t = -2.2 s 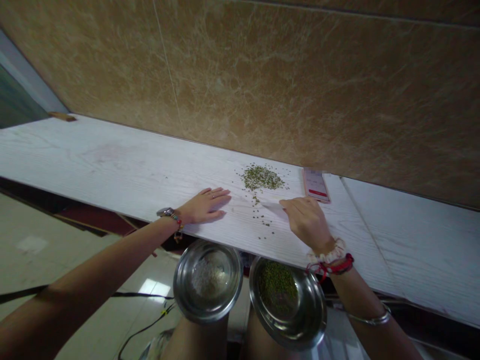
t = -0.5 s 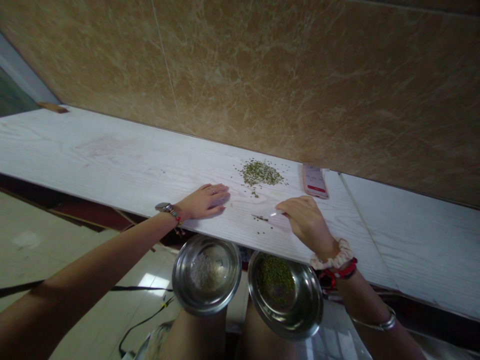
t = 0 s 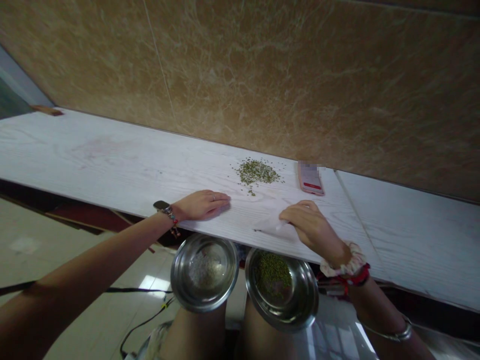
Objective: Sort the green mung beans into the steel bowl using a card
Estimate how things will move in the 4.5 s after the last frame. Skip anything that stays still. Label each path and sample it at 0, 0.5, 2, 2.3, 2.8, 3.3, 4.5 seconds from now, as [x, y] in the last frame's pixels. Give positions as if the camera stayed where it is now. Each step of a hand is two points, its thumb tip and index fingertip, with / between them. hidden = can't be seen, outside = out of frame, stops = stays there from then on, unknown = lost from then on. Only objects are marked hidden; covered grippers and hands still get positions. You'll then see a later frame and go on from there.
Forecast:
clear plastic card: [275, 229] [276, 233] [270, 257] [281, 229] [275, 191] [276, 194] [270, 199]
left hand: [219, 208]/[228, 206] [228, 208]/[234, 206] [228, 220]/[238, 208] [228, 213]/[234, 199] [225, 204]/[226, 193] [225, 204]/[226, 193] unknown
right hand: [292, 218]/[277, 222] [295, 225]/[281, 231] [295, 266]/[281, 261] [299, 231]/[287, 227] [287, 187]/[277, 186] [288, 192]/[277, 192] [285, 197]/[273, 196]

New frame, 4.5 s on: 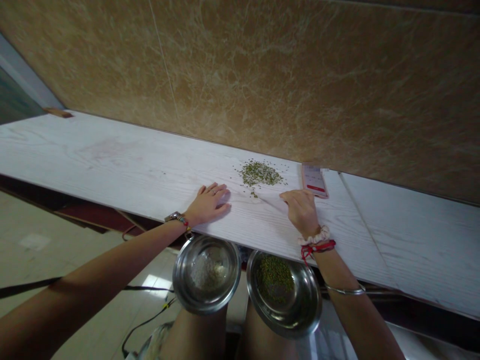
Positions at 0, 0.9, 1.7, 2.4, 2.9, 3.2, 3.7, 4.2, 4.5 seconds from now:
clear plastic card: [273, 201] [272, 202] [271, 201] [271, 204] [271, 207] [271, 210] [294, 197] [281, 201] [291, 196]
right hand: [289, 199]/[277, 199] [288, 200]/[275, 200] [286, 199]/[275, 199] [285, 201]/[273, 202] [286, 206]/[273, 206] [285, 206]/[274, 209] [304, 197]/[297, 193] [293, 201]/[285, 198] [301, 199]/[295, 200]

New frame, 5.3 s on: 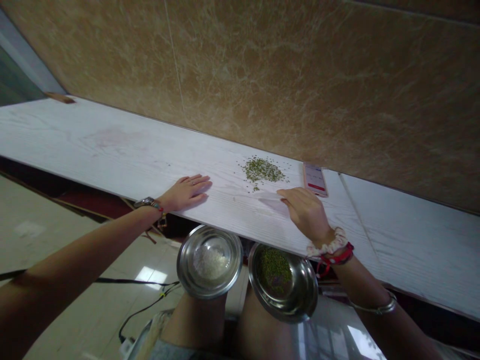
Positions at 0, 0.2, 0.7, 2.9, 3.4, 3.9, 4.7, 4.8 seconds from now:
clear plastic card: [274, 203] [269, 213] [299, 195] [282, 210] [263, 211] [252, 211] [231, 212] [235, 207]
right hand: [282, 200]/[273, 197] [280, 208]/[270, 209] [310, 197]/[305, 192] [294, 195]/[289, 199] [276, 194]/[270, 194] unknown

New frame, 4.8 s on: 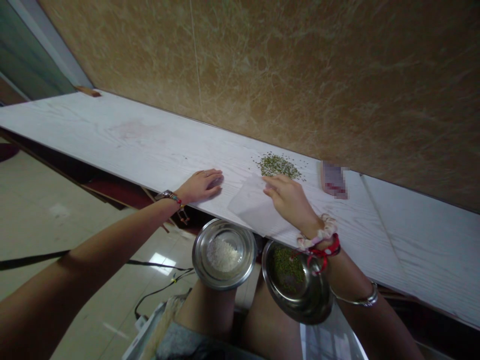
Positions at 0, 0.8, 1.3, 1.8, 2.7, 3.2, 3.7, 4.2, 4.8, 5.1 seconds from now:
clear plastic card: [251, 203] [295, 183] [289, 189] [290, 193] [289, 198] [286, 189] [287, 191] [287, 193] [291, 197] [290, 196]
right hand: [267, 188]/[257, 184] [309, 184]/[300, 179] [299, 188]/[287, 187] [303, 193]/[290, 191] [303, 196]/[290, 195] [299, 190]/[287, 189] [303, 192]/[290, 192] [302, 193]/[289, 192] [307, 197]/[294, 195] [306, 197]/[294, 196]

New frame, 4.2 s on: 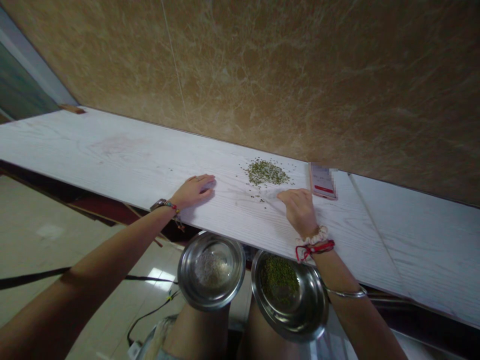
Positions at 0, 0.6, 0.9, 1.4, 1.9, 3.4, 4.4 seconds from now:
clear plastic card: [273, 200] [276, 204] [276, 202] [278, 204] [277, 204] [279, 209] [279, 212]
right hand: [288, 199]/[275, 198] [292, 202]/[279, 202] [292, 203]/[280, 202] [294, 202]/[282, 202] [294, 203]/[282, 203] [295, 204]/[284, 206] [294, 208]/[283, 209]

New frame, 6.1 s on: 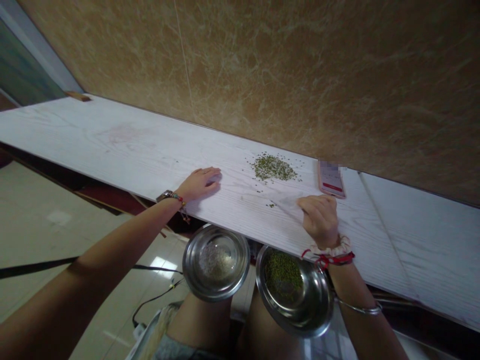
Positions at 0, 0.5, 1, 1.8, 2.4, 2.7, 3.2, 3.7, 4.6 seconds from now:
clear plastic card: [289, 209] [288, 203] [285, 199] [285, 194] [262, 170] [259, 174] [259, 179] [268, 178] [263, 180]
left hand: [217, 184]/[222, 174] [217, 186]/[223, 178] [227, 198]/[233, 190] stops
right hand: [304, 206]/[290, 204] [307, 203]/[292, 200] [301, 200]/[287, 197] [301, 198]/[290, 195] [270, 170]/[261, 169] [267, 173]/[257, 173] [269, 176]/[260, 175] [278, 175]/[268, 173] [275, 180]/[265, 177]

